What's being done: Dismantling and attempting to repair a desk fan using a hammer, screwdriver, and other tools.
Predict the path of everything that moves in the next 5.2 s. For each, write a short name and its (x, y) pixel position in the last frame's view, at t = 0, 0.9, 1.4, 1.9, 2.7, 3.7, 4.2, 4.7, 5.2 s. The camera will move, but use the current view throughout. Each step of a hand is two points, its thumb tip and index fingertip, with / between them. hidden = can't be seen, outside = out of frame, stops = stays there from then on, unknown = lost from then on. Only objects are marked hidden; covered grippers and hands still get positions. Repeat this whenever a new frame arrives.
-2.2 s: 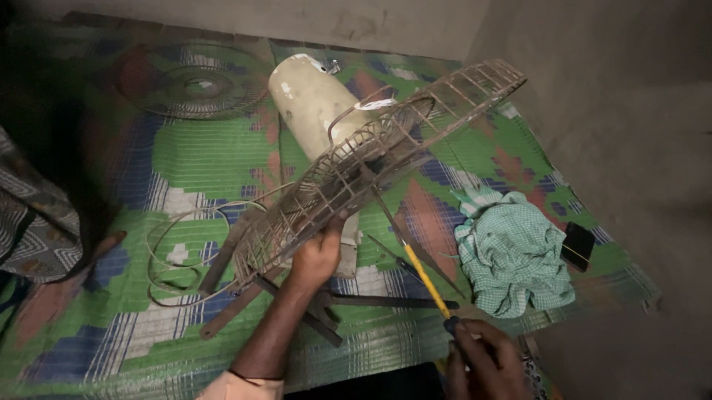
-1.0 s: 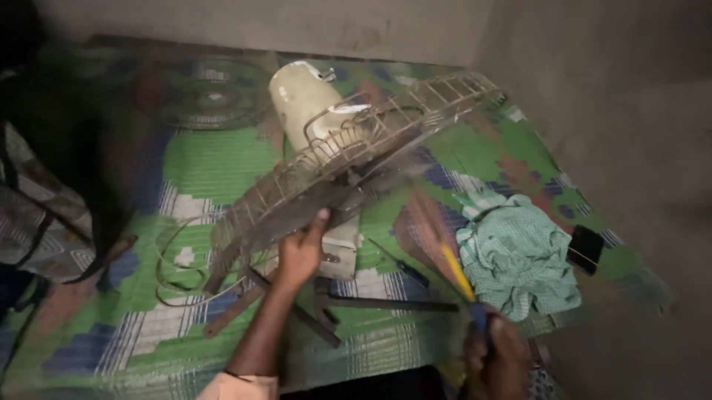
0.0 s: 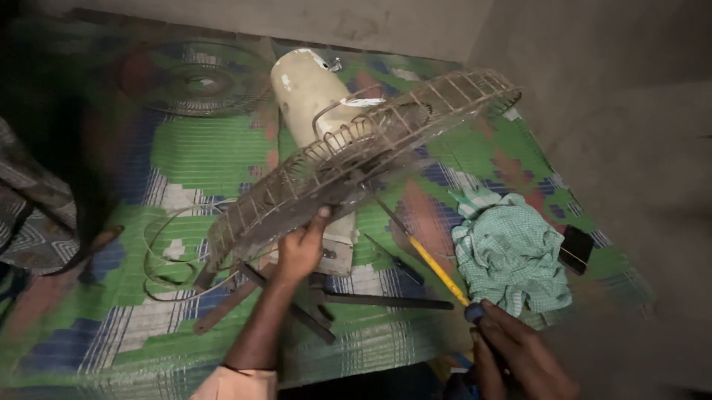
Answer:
yellow screwdriver with blue handle: (454, 289) (469, 293) (445, 280) (402, 292) (394, 252) (359, 229) stops
left hand: (323, 218)/(324, 222) (347, 215)/(344, 198) (352, 217)/(353, 191) (350, 214)/(349, 193) (322, 208)/(322, 208) (345, 201)/(338, 189) (338, 197)/(338, 183) (332, 204)/(336, 195) (331, 207)/(334, 200)
right hand: (480, 339)/(482, 319) (496, 336)/(505, 328) (466, 324)/(475, 313) (415, 327)/(417, 302) (382, 283)/(396, 261) (368, 184)/(377, 177) (366, 186)/(373, 180) (408, 261)/(407, 261) (404, 267)/(403, 260)

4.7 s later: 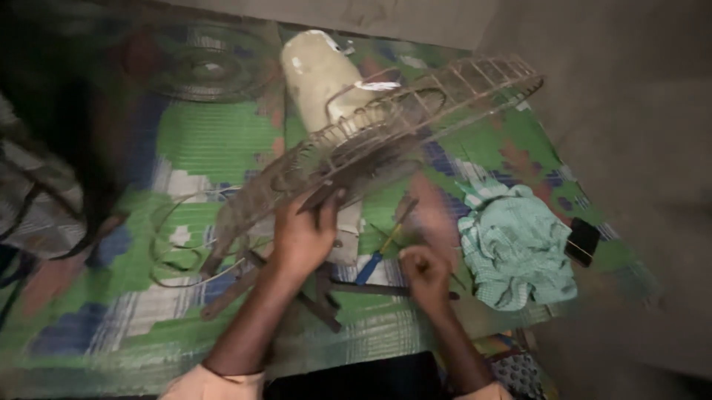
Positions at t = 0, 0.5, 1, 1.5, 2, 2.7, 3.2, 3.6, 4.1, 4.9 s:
small black-handled screwdriver: (389, 240) (396, 252) (413, 250) (343, 237) (315, 257) (446, 242) (423, 252) hidden hidden hidden
right hand: (412, 252)/(411, 252) (408, 258)/(407, 250) (436, 259)/(429, 242) (376, 257)/(379, 228) (379, 247)/(369, 225) (485, 219)/(466, 200) (434, 248)/(440, 231) (434, 248)/(435, 231) (432, 243)/(431, 226) (431, 251)/(430, 238)

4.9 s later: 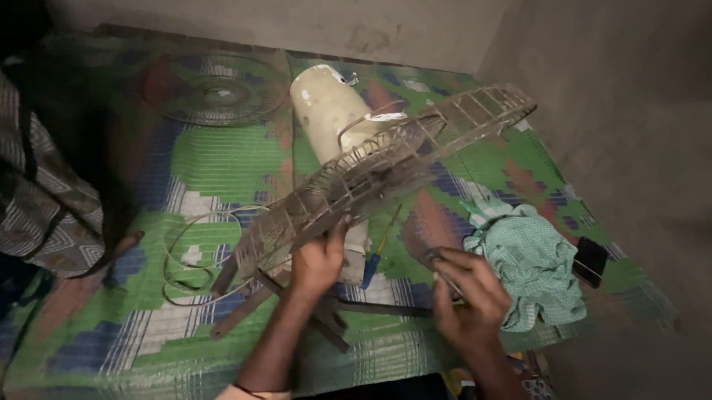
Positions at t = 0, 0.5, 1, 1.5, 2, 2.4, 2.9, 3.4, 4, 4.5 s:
small black-handled screwdriver: (433, 257) (436, 253) (417, 251) (423, 255) (413, 245) (455, 255) (418, 247) (456, 258) (416, 184) (407, 147)
left hand: (343, 222)/(340, 215) (341, 224)/(337, 221) (346, 221)/(346, 215) (347, 213)/(342, 200) (350, 214)/(346, 201) (352, 213)/(345, 196) (352, 216)/(343, 197) (346, 215)/(345, 203) (349, 220)/(350, 207) (345, 218)/(341, 204)
right hand: (439, 269)/(437, 257) (440, 265)/(442, 250) (422, 266)/(425, 250) (432, 267)/(436, 255) (421, 258)/(426, 242) (456, 268)/(461, 256) (423, 262)/(427, 248) (457, 270)/(464, 261) (426, 206)/(423, 189) (420, 157)/(408, 137)

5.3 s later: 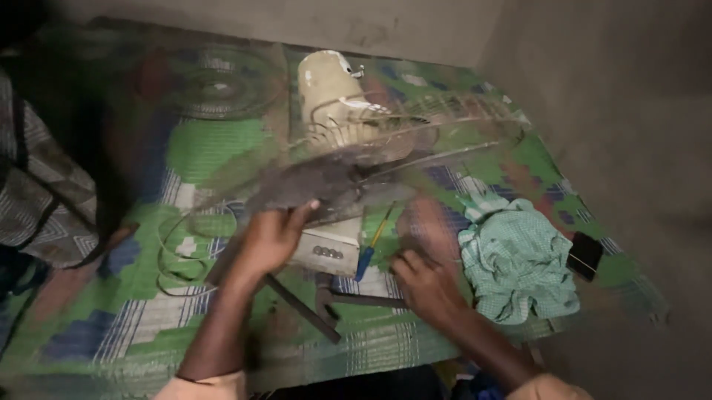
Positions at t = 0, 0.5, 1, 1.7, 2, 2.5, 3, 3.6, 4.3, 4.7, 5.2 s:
cream desk fan with wire guard: (347, 164) (350, 166) (340, 163) (346, 166) (345, 165) (351, 161) (352, 166) (354, 168) (351, 158) (341, 161) (336, 144)
yellow screwdriver with blue handle: (375, 238) (375, 238) (375, 238) (375, 238) (373, 243) (491, 227) (493, 150) (452, 134) (419, 153) (412, 162) (406, 164)
small black-handled screwdriver: (393, 237) (397, 268) (398, 262) stops
left hand: (311, 206)/(312, 196) (316, 209)/(317, 201) (312, 205)/(309, 201) (314, 211)/(312, 209) (316, 207)/(315, 201) (319, 208)/(318, 209) (324, 204)/(325, 192) (329, 204)/(328, 209) (321, 200)/(318, 201) (292, 257)/(266, 230) (215, 148)/(188, 124)
right hand: (399, 279)/(393, 265) (383, 285)/(387, 266) (407, 275)/(405, 270) (364, 282)/(357, 257) (368, 279)/(356, 263) (528, 239)/(529, 216) (553, 144)/(613, 87) (504, 127)/(546, 67) (429, 154)/(443, 131) (425, 160)/(449, 132) (426, 170)/(434, 148)

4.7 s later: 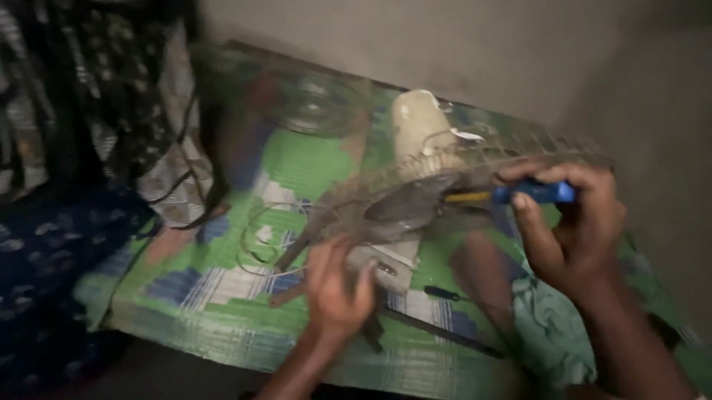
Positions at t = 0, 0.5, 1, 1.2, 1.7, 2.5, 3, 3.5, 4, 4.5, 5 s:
cream desk fan with wire guard: (428, 187) (427, 172) (432, 175) (434, 193) (431, 178) (422, 187) (422, 187) (422, 187) (410, 181) (418, 178) (456, 201)
yellow screwdriver with blue handle: (498, 196) (498, 195) (505, 206) (492, 237) (516, 203) (507, 214) (516, 226) (511, 217) (435, 242) (453, 254) (461, 261)
left hand: (369, 263)/(352, 235) (329, 160)/(315, 138) (333, 166)/(328, 157) (328, 161)/(322, 156) (334, 162)/(322, 154) (225, 323)/(173, 300) (100, 369)/(12, 377) (396, 266)/(392, 231) (396, 221)/(367, 177) (419, 214)/(385, 163) (466, 203)/(460, 145)
right hand: (517, 193)/(545, 171) (518, 201)/(529, 183) (514, 218)/(540, 204) (503, 250)/(527, 228) (549, 211)/(568, 195) (545, 221)/(550, 202) (553, 245)/(554, 224) (547, 225)/(570, 210) (457, 292)/(457, 297) (462, 298)/(472, 276) (479, 301)/(476, 277)

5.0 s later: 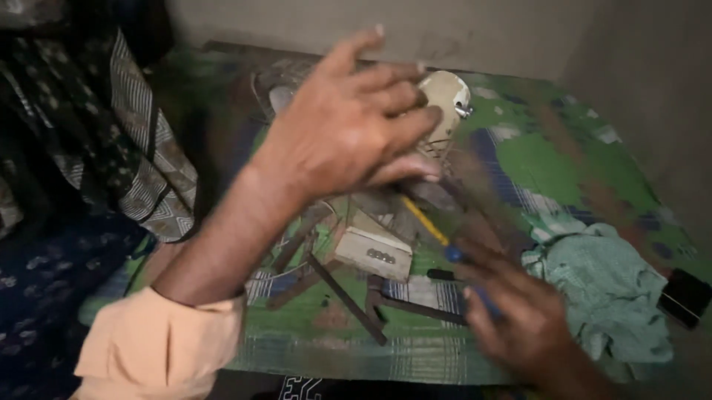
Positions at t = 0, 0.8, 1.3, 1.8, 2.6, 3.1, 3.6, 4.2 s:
cream desk fan with wire guard: (428, 183) (414, 187) (390, 162) (390, 162) (431, 173) (436, 166) (426, 167) (386, 169)
yellow screwdriver with blue handle: (447, 247) (394, 258) (535, 318) (477, 371) (443, 316) (440, 337) (446, 293) (437, 284)
left hand: (438, 184)/(427, 119) (434, 185)/(410, 114) (426, 183)/(420, 73) (356, 209)/(351, 201) (369, 205)/(369, 198) (360, 197)/(360, 188) (365, 190)/(356, 190) (352, 198)/(357, 199)
right hand: (474, 287)/(468, 262) (387, 315)/(380, 303) (618, 370)/(598, 351) outside (472, 342)/(466, 325) (455, 346)/(452, 333) (462, 319)/(479, 308) (447, 290)/(464, 276)

